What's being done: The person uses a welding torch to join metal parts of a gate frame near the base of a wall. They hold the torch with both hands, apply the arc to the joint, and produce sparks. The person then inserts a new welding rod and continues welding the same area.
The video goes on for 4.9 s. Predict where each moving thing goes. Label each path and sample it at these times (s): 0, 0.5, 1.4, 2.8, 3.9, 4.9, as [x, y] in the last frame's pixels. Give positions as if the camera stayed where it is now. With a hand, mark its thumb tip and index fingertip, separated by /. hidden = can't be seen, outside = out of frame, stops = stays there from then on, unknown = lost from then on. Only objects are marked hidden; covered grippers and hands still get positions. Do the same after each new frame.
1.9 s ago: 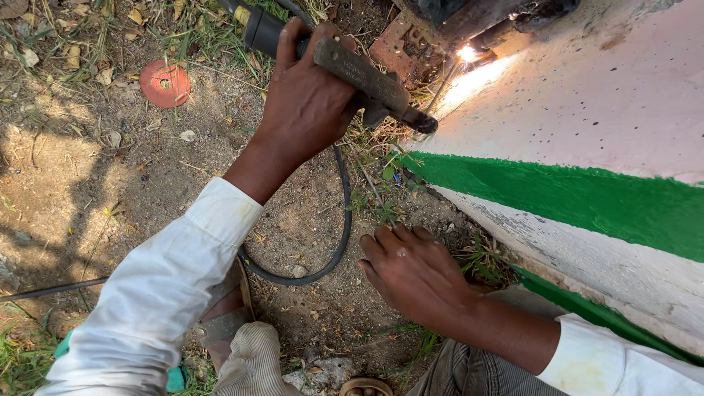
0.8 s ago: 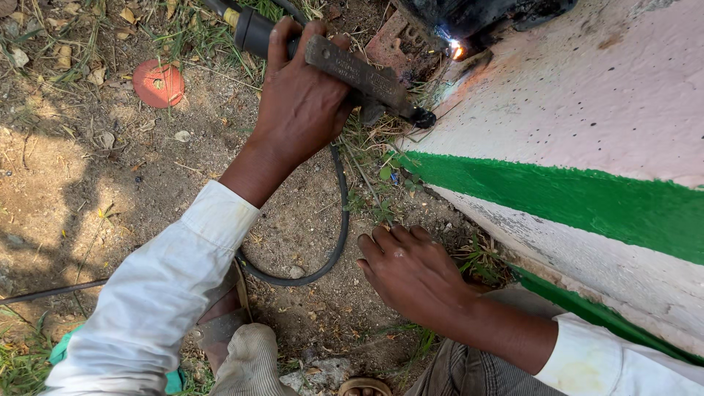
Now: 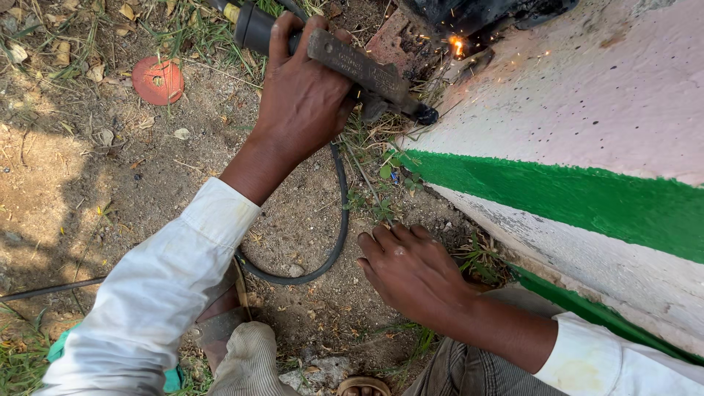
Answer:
black welding electrode holder: [339, 62] [337, 62] [342, 61] [351, 53] [346, 50] [351, 50]

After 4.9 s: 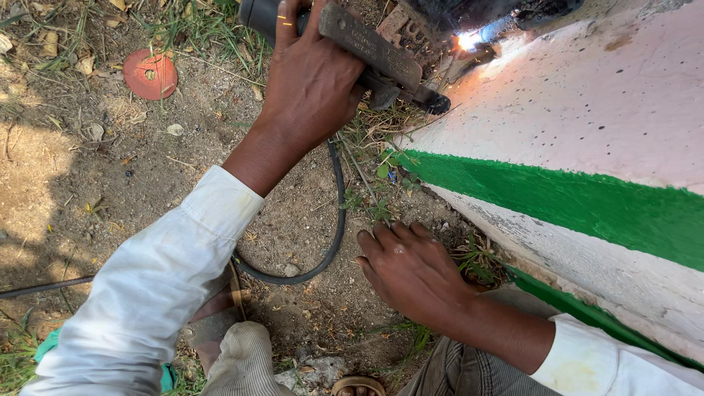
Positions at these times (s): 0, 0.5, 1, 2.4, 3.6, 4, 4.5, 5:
black welding electrode holder: [350, 46] [356, 46] [356, 44] [356, 42] [360, 38] [359, 36] [382, 32] [404, 30]
short used welding rod: [445, 74] [451, 74] [453, 72] [453, 69] [457, 66] [456, 64] [503, 63] [506, 46]
left hand: [347, 71]/[357, 50] [353, 69]/[371, 49] [349, 72]/[363, 57] [351, 78]/[366, 45] [356, 68]/[359, 49] [362, 66]/[366, 46] [377, 76]/[372, 47] [390, 63]/[382, 34]

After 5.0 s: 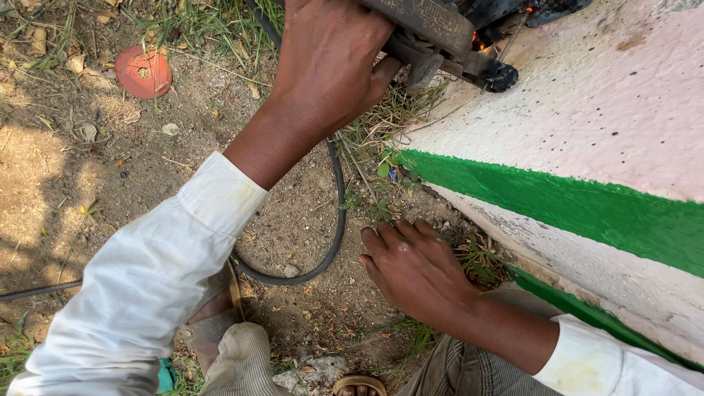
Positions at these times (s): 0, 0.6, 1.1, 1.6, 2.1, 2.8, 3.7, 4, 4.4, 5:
black welding electrode holder: [405, 26] [406, 30] [408, 29] [406, 27] [404, 27] [408, 26] [418, 29] [421, 29] [426, 30] [427, 30]
left hand: [391, 60]/[383, 30] [386, 59]/[385, 32] [386, 61]/[376, 35] [384, 64]/[382, 31] [382, 62]/[391, 35] [389, 62]/[371, 46] [401, 60]/[381, 48] [401, 57]/[386, 47] [404, 57]/[391, 39] [402, 53]/[391, 31]

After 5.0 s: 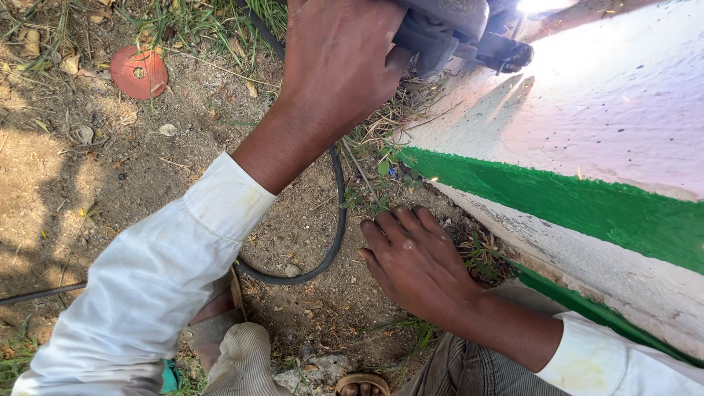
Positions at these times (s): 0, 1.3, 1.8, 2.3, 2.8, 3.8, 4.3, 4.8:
black welding electrode holder: [426, 24] [431, 20] [436, 17] [439, 17] [434, 16] [439, 16] [447, 16] [448, 16]
short used welding rod: [518, 26] [523, 23] [528, 21] [532, 21] [527, 15] [530, 13] stops
left hand: [400, 49]/[389, 26] [403, 46]/[392, 23] [415, 51]/[401, 21] [414, 48]/[400, 15] [404, 42]/[399, 1] [409, 39]/outside [420, 39]/outside [418, 39]/outside

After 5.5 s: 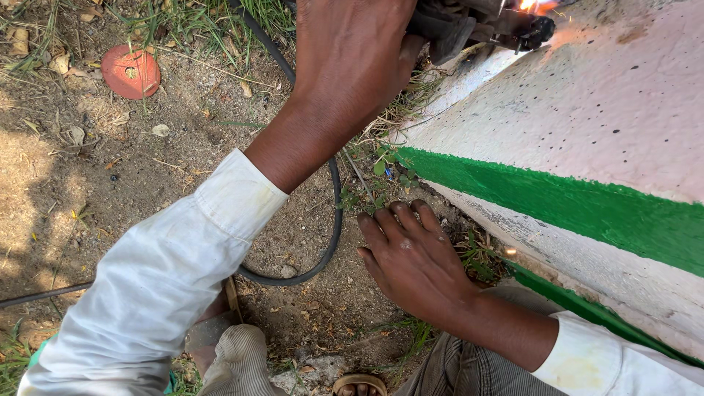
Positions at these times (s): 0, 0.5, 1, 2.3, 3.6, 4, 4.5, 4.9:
black welding electrode holder: [444, 18] [440, 20] [418, 28] [46, 204] [112, 256] [87, 285] [85, 292] [121, 289]
long grey welding rod: [356, 172] [356, 172] [356, 172] [323, 142] [230, 191] [204, 224] [202, 235] [267, 217]
left hand: [414, 36]/outside [410, 31]/outside [402, 42]/outside [64, 227]/[4, 214] [159, 279]/[160, 249] [136, 308]/[152, 268] [135, 310]/[146, 277] [163, 307]/[149, 283]
right hand: [365, 253]/[368, 218] [365, 252]/[367, 215] [360, 248]/[363, 213] [343, 166]/[352, 151] [320, 192]/[295, 171] [303, 225]/[269, 202] [303, 227]/[264, 210] [313, 207]/[291, 190]

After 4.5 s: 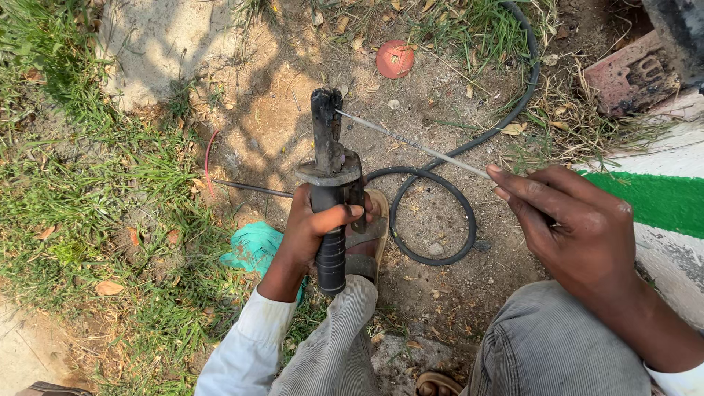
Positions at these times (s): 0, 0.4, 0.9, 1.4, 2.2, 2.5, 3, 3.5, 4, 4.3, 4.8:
black welding electrode holder: [329, 185] [334, 198] [336, 207] [337, 206] [484, 246] [485, 252] [457, 196] [477, 260] [503, 245] [498, 228] [501, 235]
long grey welding rod: [456, 163] [513, 166] [543, 155] [520, 139] [691, 144] [699, 155] [668, 89] [674, 174] outside outside outside
left hand: [354, 211]/[361, 194] [355, 223]/[350, 204] [360, 238]/[354, 211] [359, 238]/[346, 194] [509, 298]/[472, 181] [511, 275]/[487, 187] [492, 236]/[464, 165] [486, 264]/[485, 190] [513, 259]/[508, 176] [502, 245]/[502, 165] [510, 255]/[501, 167]
right hand: [512, 196]/[495, 167] [531, 181]/[522, 160] [539, 165]/[543, 145] [553, 151]/[559, 127] [474, 308]/[470, 247] [471, 305]/[466, 266] [469, 296]/[462, 250] [468, 303]/[466, 259] [464, 315]/[499, 317] [462, 309]/[476, 283] [467, 306]/[491, 294]

